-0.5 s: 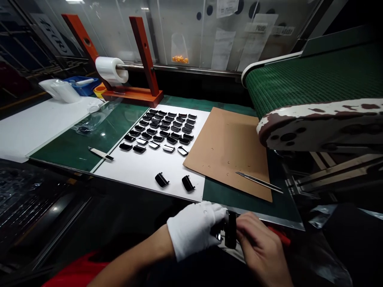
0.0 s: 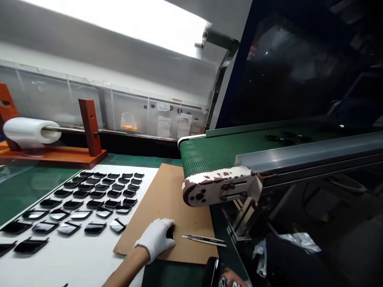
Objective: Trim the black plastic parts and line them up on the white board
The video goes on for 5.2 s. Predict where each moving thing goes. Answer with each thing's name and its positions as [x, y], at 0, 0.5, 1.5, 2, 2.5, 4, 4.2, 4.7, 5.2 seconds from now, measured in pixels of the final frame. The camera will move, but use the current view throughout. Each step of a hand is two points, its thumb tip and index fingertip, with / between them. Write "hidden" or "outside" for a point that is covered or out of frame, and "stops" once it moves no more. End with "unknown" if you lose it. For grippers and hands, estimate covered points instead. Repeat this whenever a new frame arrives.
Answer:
white-handled trimming knife: [203, 240] [203, 240] [203, 240] [203, 240] [203, 240] outside outside outside outside
left hand: [170, 241]/[174, 225] outside/[197, 266] outside outside outside outside outside outside outside

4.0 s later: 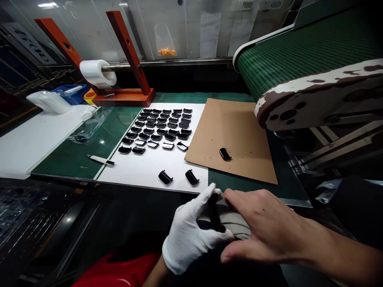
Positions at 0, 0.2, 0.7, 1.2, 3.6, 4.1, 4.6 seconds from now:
glossy black plastic part: [214, 214] [215, 214] [219, 214] [218, 213] [147, 173] stops
white-handled trimming knife: [238, 210] [239, 210] [242, 209] [260, 204] hidden hidden hidden
left hand: [232, 235]/[215, 185] [232, 238]/[214, 185] [236, 235]/[218, 186] [232, 231]/[214, 188] [154, 183]/[148, 162] [233, 166]/[227, 140] [236, 165]/[226, 141]
right hand: [221, 260]/[231, 217] [215, 256]/[230, 211] [216, 245]/[233, 211] [217, 244]/[231, 207] unknown

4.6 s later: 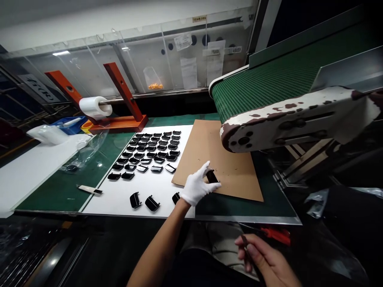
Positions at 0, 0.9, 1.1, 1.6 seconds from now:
glossy black plastic part: [212, 177] [191, 248] [193, 246] [195, 240]
left hand: [219, 186]/[208, 162] [209, 278]/[189, 211] [210, 277]/[190, 211] [209, 267]/[191, 212]

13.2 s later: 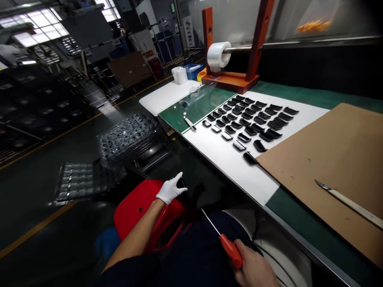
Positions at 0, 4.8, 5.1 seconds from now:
glossy black plastic part: [181, 183] [201, 125] [201, 125]
red air blow gun: [230, 250] outside outside
pair of black plastic parts on a runner: hidden [282, 205] [302, 225]
left hand: [185, 185]/[182, 174] [267, 195]/[298, 192] [287, 211]/[323, 209]
right hand: [238, 260]/[233, 255] [285, 236]/[286, 223] [300, 228]/[296, 216]

